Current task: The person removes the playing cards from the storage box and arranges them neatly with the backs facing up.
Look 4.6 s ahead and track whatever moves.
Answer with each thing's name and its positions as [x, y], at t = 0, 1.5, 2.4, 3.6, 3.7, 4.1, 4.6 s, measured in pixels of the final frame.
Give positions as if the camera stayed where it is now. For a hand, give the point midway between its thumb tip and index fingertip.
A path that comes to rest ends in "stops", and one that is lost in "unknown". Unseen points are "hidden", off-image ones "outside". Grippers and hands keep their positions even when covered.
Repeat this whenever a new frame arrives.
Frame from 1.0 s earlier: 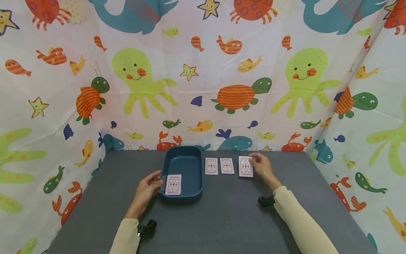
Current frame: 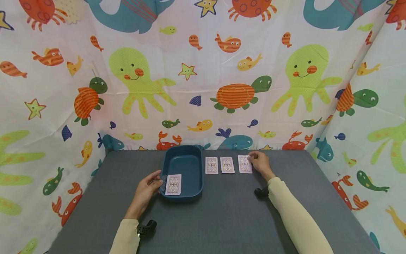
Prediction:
right hand: [250, 156] [247, 158] [232, 171] [204, 170] [202, 169] [190, 170] [180, 171]

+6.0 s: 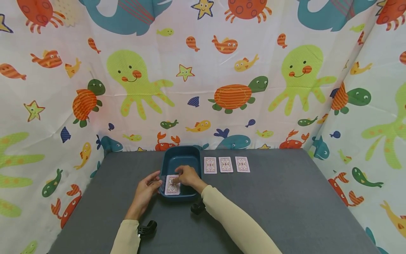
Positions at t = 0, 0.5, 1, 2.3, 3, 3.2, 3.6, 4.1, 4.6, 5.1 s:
red-patterned playing card: [173, 185] [172, 185] [173, 184] [173, 172] [176, 170] [179, 170] [187, 170] [199, 171] [216, 173] [232, 173]
right hand: [176, 176] [177, 179] [177, 179] [178, 163] [182, 161] [185, 160] [194, 160] [206, 161] [222, 163] [238, 163]

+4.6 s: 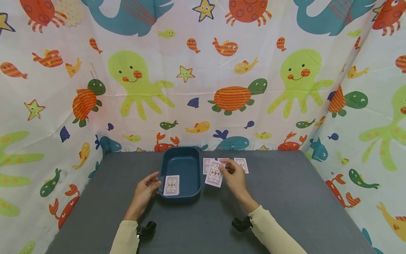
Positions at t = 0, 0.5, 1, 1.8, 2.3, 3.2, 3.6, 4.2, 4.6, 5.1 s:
red-patterned playing card: [216, 174] [231, 174] [242, 173] [256, 168] stops
right hand: [222, 164] [237, 164] [247, 163] [260, 158] [263, 157] [262, 156] [260, 157] [262, 156] [262, 157] [259, 160]

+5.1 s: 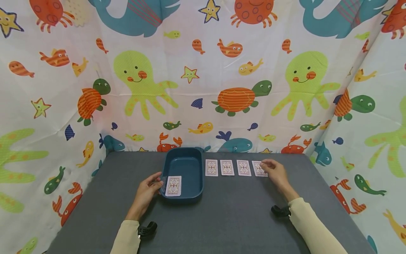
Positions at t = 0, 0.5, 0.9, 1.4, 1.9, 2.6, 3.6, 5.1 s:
right hand: [262, 162] [255, 164] [248, 166] [238, 168] [226, 170] [209, 173] [184, 173] [177, 178]

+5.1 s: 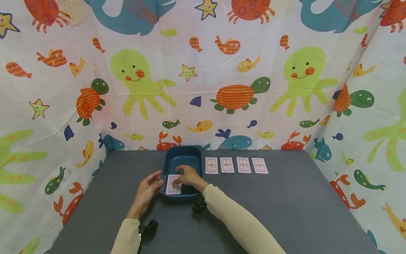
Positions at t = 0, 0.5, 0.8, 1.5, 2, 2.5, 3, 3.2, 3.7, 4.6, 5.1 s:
red-patterned playing card: [174, 184] [174, 184] [174, 184] [174, 184] [173, 183] [173, 176] [178, 172] [181, 171] [191, 173] [214, 178] [217, 183]
right hand: [177, 176] [177, 178] [177, 179] [178, 179] [177, 173] [177, 166] [183, 162] [186, 161] [196, 162] [218, 166] [221, 173]

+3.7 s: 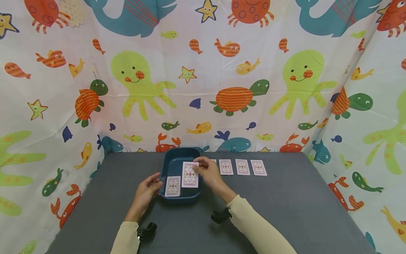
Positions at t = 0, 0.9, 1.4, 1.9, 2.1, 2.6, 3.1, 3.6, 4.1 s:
red-patterned playing card: [190, 174] [213, 180] [216, 185] [215, 185] [214, 186] stops
right hand: [195, 163] [217, 168] [220, 174] [219, 175] [217, 176] [216, 176] [216, 176] [216, 174] [216, 171]

